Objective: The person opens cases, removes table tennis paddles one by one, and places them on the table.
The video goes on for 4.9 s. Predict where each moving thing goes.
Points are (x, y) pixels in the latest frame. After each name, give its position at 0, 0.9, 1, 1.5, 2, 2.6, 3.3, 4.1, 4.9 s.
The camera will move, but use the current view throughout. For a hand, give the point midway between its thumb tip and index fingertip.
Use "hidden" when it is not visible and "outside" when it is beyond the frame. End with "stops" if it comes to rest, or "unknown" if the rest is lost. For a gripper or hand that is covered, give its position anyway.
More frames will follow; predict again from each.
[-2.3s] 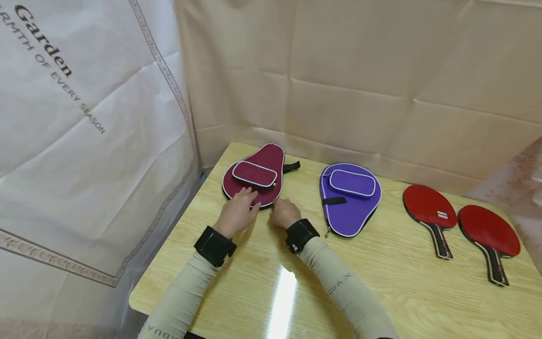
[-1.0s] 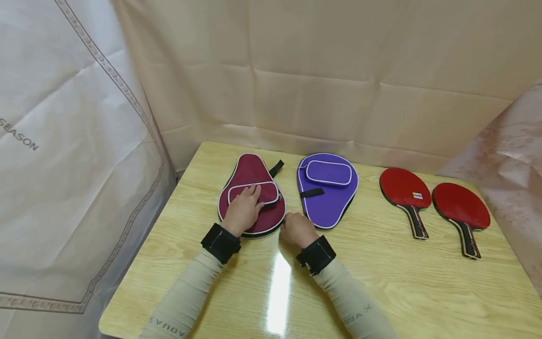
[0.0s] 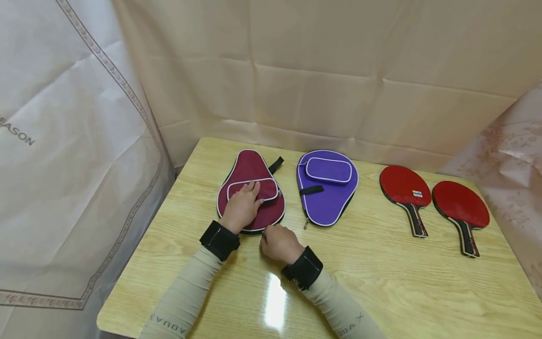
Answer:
maroon paddle case: (251, 193) (251, 193) (252, 193) (260, 200) (267, 201) (266, 201) (266, 201) (266, 201) (259, 203)
left hand: (262, 192) (265, 192) (267, 192) (278, 197) (281, 199) (280, 198) (279, 199) (279, 198) (258, 189)
right hand: (267, 243) (269, 242) (270, 242) (289, 243) (302, 236) (287, 249) (269, 253) (268, 253) (273, 253)

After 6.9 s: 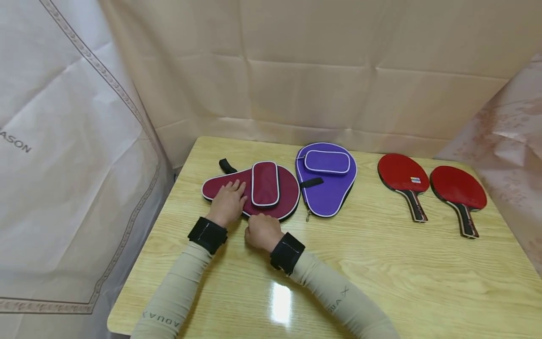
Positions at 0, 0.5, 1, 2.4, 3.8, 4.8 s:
right hand: (253, 232) (255, 232) (269, 231) (292, 195) (258, 247) (265, 246)

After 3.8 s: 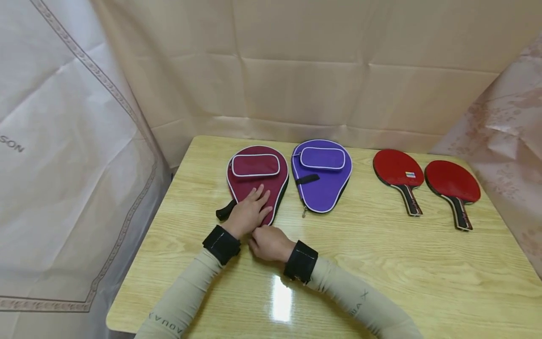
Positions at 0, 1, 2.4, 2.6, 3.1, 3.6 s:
maroon paddle case: (257, 183) (257, 183) (259, 185) (258, 184) (238, 190) hidden
left hand: (271, 200) (273, 199) (269, 191) (259, 185) (224, 187) unknown
right hand: (255, 243) (261, 243) (282, 193) (276, 190) (237, 192) unknown

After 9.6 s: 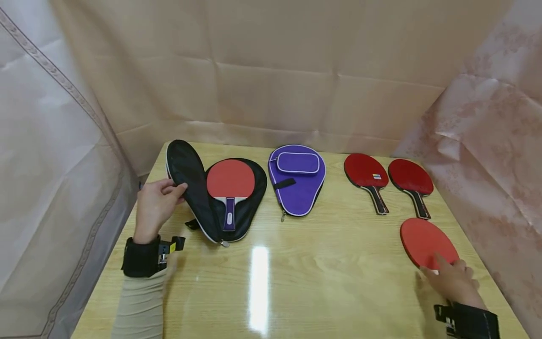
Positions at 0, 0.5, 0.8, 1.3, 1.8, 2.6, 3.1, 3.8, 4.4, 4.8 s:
red paddle with purple handle: (230, 186) (230, 186) (229, 184) (231, 184) (253, 177) (377, 237) (381, 242) stops

